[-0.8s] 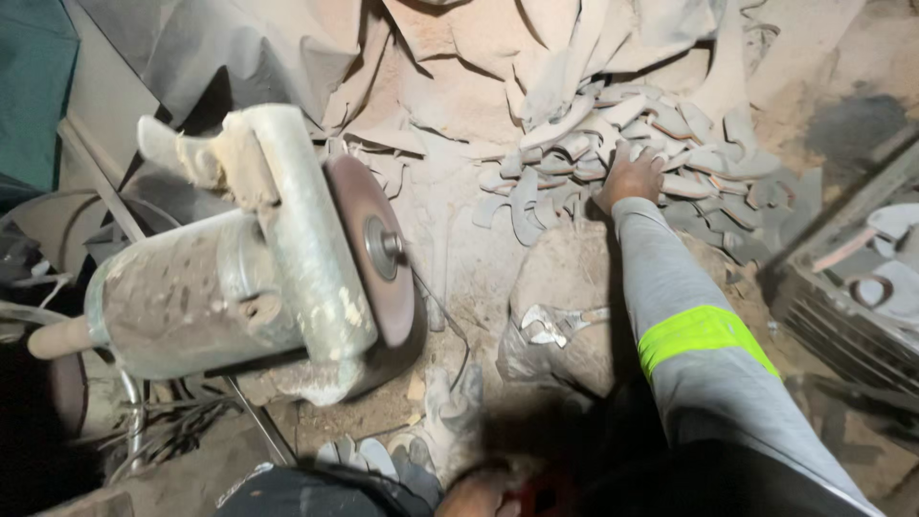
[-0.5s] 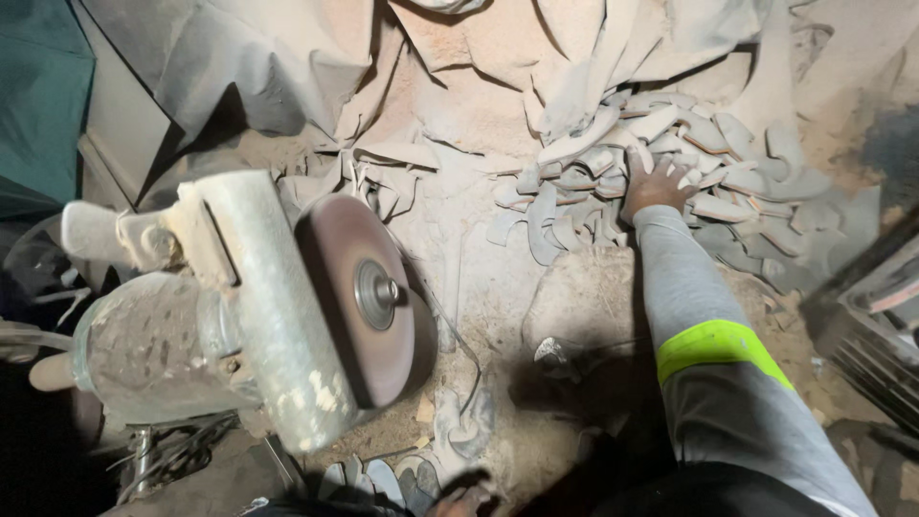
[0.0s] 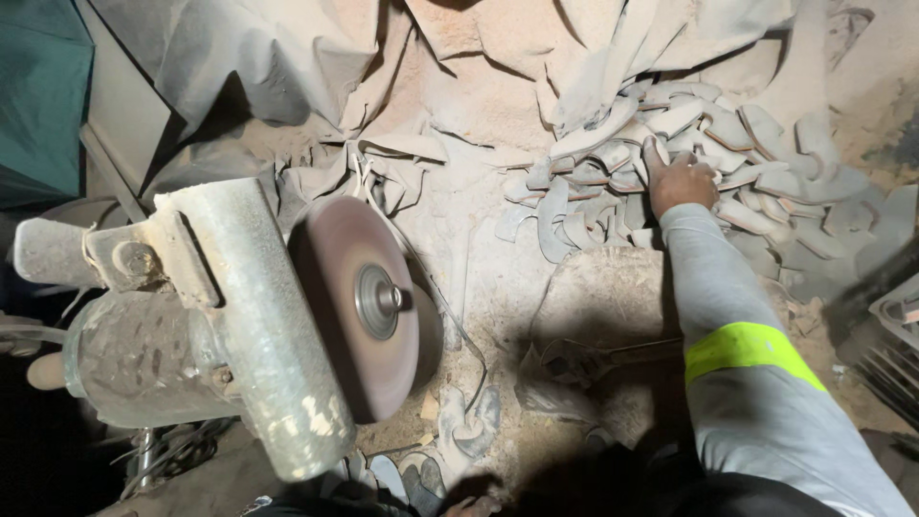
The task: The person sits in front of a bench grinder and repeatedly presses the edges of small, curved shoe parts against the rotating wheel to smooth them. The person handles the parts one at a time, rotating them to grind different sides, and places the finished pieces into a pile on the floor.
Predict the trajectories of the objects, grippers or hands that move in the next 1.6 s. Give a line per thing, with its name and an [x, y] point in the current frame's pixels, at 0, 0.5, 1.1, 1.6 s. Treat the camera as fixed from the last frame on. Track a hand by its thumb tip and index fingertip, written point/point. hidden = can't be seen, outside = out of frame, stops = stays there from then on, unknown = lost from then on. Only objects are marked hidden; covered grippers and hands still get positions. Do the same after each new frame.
bunch of curved grey shoe parts: [678, 152] [662, 149] [623, 174] [470, 423]
left hand: [540, 513]/[525, 477] [529, 514]/[512, 467] [469, 509]/[458, 470] [449, 490]/[435, 465]
right hand: [657, 159]/[664, 131] [638, 152]/[641, 148] [675, 186]/[667, 171] [520, 423]/[468, 381]

